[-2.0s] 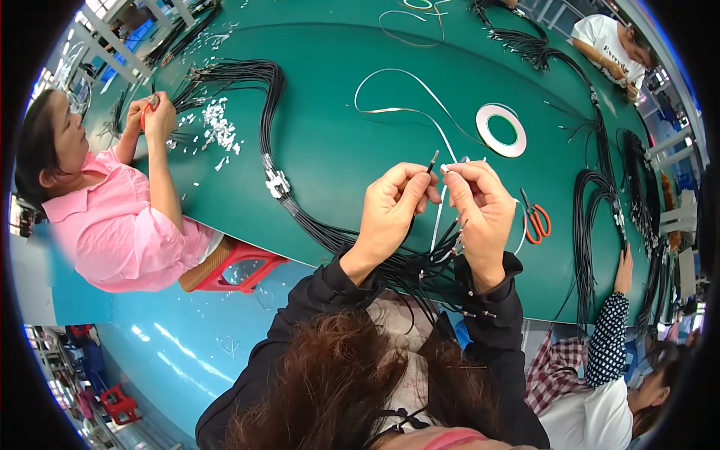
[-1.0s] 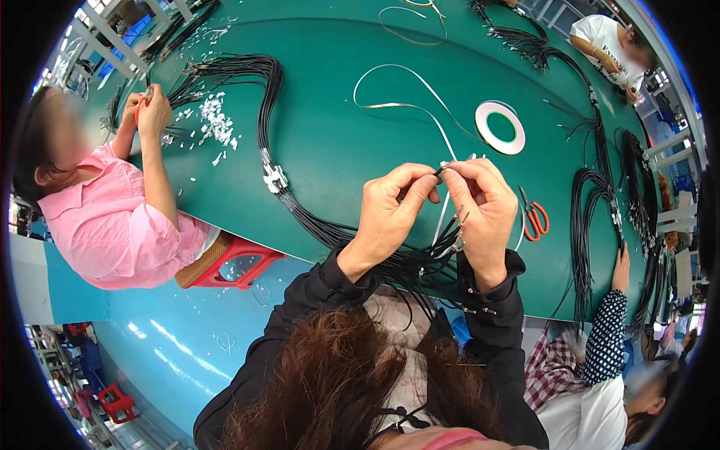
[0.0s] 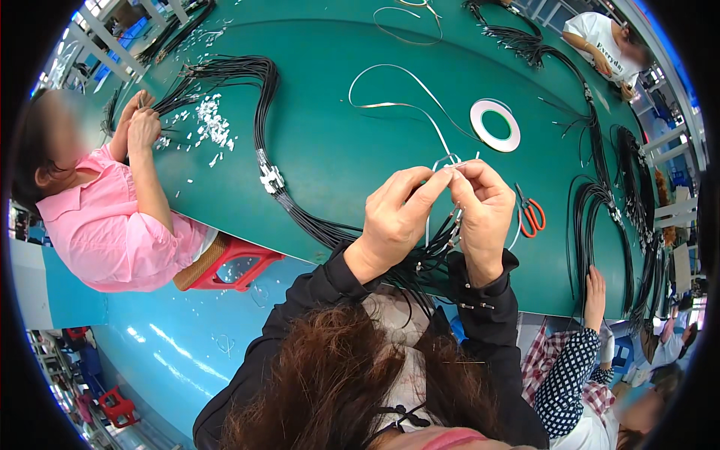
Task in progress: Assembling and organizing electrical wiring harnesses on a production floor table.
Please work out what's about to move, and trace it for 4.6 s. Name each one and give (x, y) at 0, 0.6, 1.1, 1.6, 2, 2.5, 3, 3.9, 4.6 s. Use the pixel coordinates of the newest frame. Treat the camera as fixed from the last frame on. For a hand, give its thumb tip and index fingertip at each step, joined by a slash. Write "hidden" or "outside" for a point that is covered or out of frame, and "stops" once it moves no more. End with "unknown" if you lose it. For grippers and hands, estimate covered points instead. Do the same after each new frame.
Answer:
long white tape strip: (446, 147) (447, 149) (449, 149) (452, 153) (453, 152) (453, 153) (456, 152) (460, 154) (460, 146)
left hand: (432, 187)/(442, 173) (425, 174)/(427, 162) (414, 166)/(416, 154) (419, 173)/(421, 161) (424, 178)/(425, 167) (424, 180)/(426, 167) (422, 180)/(429, 169) (413, 169)/(421, 161) (408, 162)/(412, 150)
right hand: (452, 175)/(451, 174) (439, 172)/(436, 168) (434, 177)/(433, 172) (436, 179)/(436, 176) (437, 178)/(439, 175) (438, 176)/(438, 176) (438, 174)/(436, 174) (430, 172)/(428, 171) (429, 167)/(428, 166)

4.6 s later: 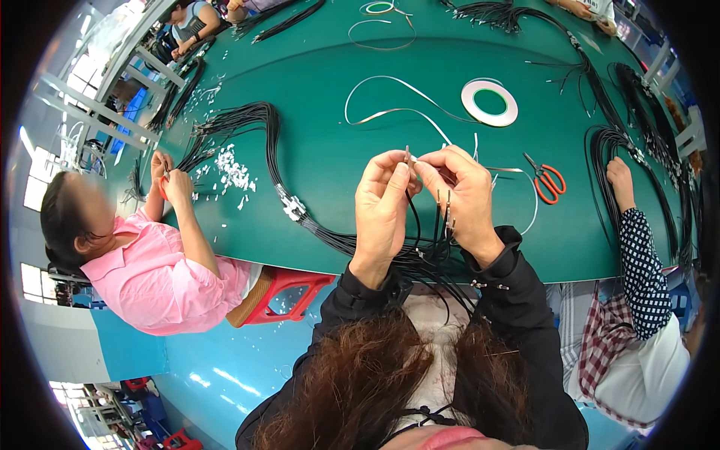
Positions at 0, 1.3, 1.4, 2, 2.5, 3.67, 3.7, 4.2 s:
black cable bundle with white ties: (292, 207) (282, 239) (291, 233) (302, 214) (293, 210) (289, 223) (293, 219) (289, 217)
long white tape strip: (447, 139) (408, 233) (420, 233) (432, 222) (428, 210) (422, 207) (425, 201) (421, 208)
left hand: (402, 169)/(405, 157) (365, 194)/(367, 190) (372, 194)/(373, 192) (400, 186)/(401, 182) (382, 177)/(384, 173) (381, 190)/(381, 184) (378, 193)/(377, 187) (379, 186)/(383, 183)
right hand: (422, 169)/(422, 167) (609, 183)/(608, 172) (612, 191)/(611, 180) (619, 192)/(617, 185) (616, 177)/(616, 169) (627, 241)/(638, 206) (625, 245)/(636, 207) (526, 163)/(509, 130)

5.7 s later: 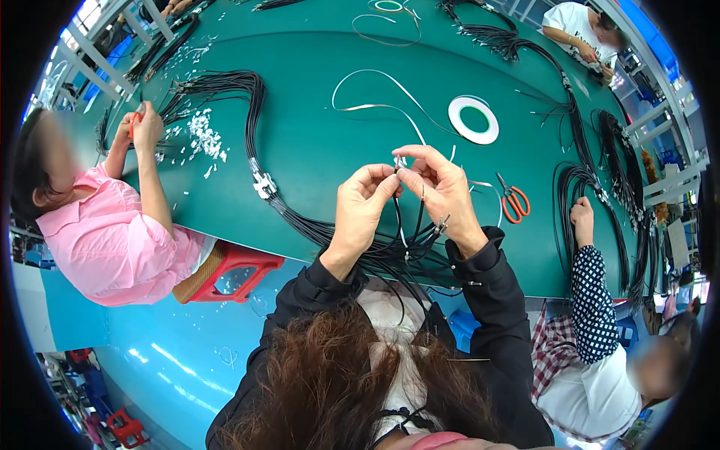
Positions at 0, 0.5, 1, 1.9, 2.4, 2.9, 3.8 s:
left hand: (395, 179)/(395, 172) (399, 181)/(398, 176) (401, 184)/(400, 179) (400, 182)/(400, 178) (401, 184)/(403, 180) (405, 184)/(410, 182) (408, 183)/(413, 179)
right hand: (403, 176)/(400, 158) (407, 178)/(402, 164) (408, 175)/(403, 167) (409, 176)/(409, 170) (413, 181)/(413, 175) (415, 181)/(416, 174) (419, 176)/(416, 169)

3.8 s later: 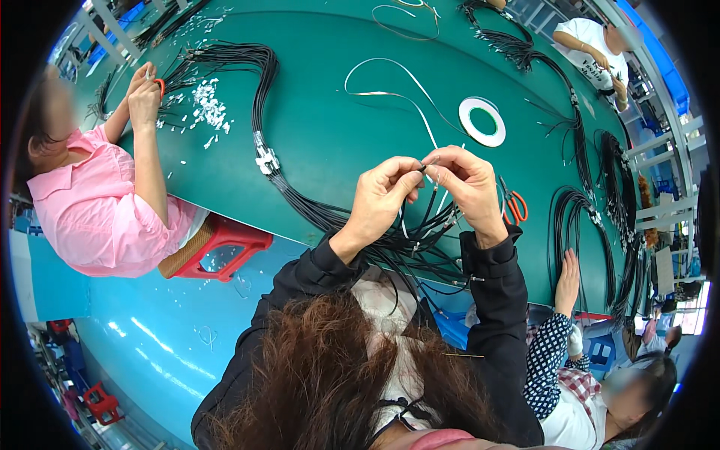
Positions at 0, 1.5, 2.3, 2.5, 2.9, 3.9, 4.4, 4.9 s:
long white tape strip: (403, 220) (405, 228) (408, 229) (409, 229) (405, 224) (404, 221) (397, 219) (435, 147)
left hand: (418, 175)/(424, 172) (402, 172)/(410, 184) (405, 178)/(405, 197) (409, 178)/(409, 195) (411, 169)/(421, 179) (404, 162)/(404, 180) (416, 168)/(417, 173) (418, 178)/(418, 171)
right hand: (432, 170)/(430, 162) (423, 166)/(416, 163) (425, 174)/(419, 177) (426, 172)/(424, 178) (431, 167)/(426, 172) (421, 155)/(412, 152) (435, 157)/(421, 156) (434, 165)/(424, 159)

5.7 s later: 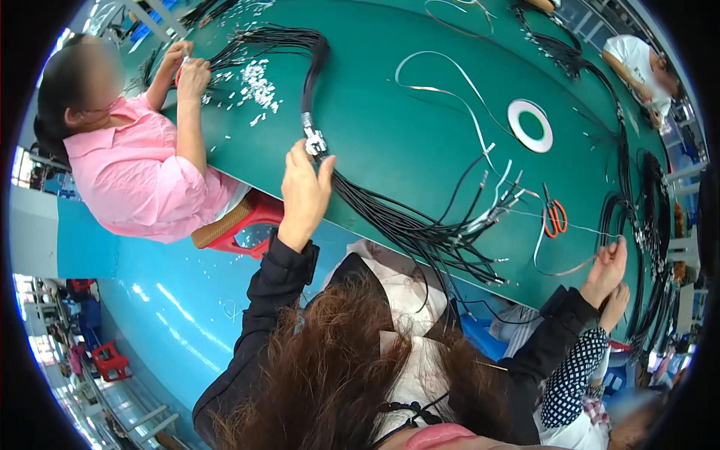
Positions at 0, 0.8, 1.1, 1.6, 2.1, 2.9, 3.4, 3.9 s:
black cable bundle with white ties: (315, 144) (289, 61) (269, 14) outside (305, 15) (294, 0) stops
long white tape strip: (540, 216) (507, 209) (481, 171) (452, 120) (479, 118) (494, 152) (468, 178) (482, 165)
left hand: (331, 162)/(309, 144) (302, 63)/(285, 50) (284, 5)/(280, 1) outside (330, 12)/outside (528, 254)/(539, 251) (518, 248)/(523, 248) (526, 198)/(532, 203)
right hand: (623, 240)/(619, 234) (598, 241)/(593, 235) (603, 244)/(598, 238) (600, 255)/(595, 254) (598, 247)/(593, 244) (535, 267)/(531, 266) (532, 277)/(524, 282) (555, 272)/(546, 274)

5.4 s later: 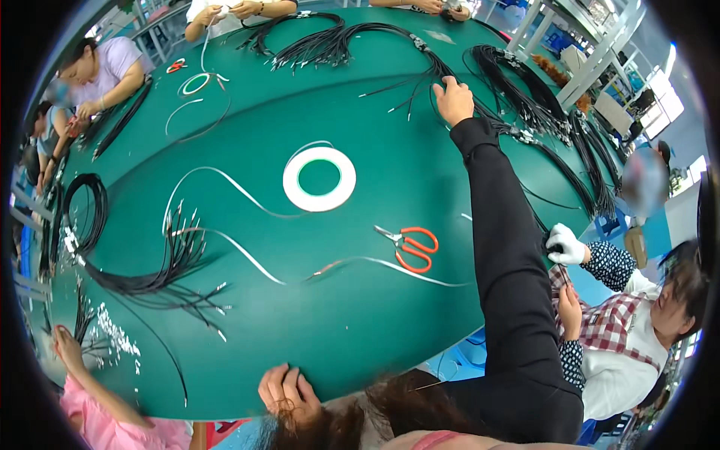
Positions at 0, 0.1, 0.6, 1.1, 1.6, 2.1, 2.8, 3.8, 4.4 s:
black cable bundle with white ties: (420, 43) (417, 43) (411, 47) (398, 79) (419, 72) (438, 23) outside (261, 445) (258, 436)
left hand: (299, 379)/(292, 372) (303, 379)/(296, 373) (302, 384)/(299, 380) (302, 377)/(298, 373) (315, 376)/(309, 373) (314, 376)/(307, 373) (285, 399)/(275, 396) (243, 404)/(235, 402) (206, 305)/(205, 301)
right hand: (433, 86)/(444, 84) (432, 79)/(446, 82) (426, 55)/(423, 60) (429, 104)/(440, 111) (417, 86)/(436, 92) (449, 47)/(449, 53) (437, 34)/(431, 15) (340, 384)/(314, 384) (343, 385)/(314, 383)

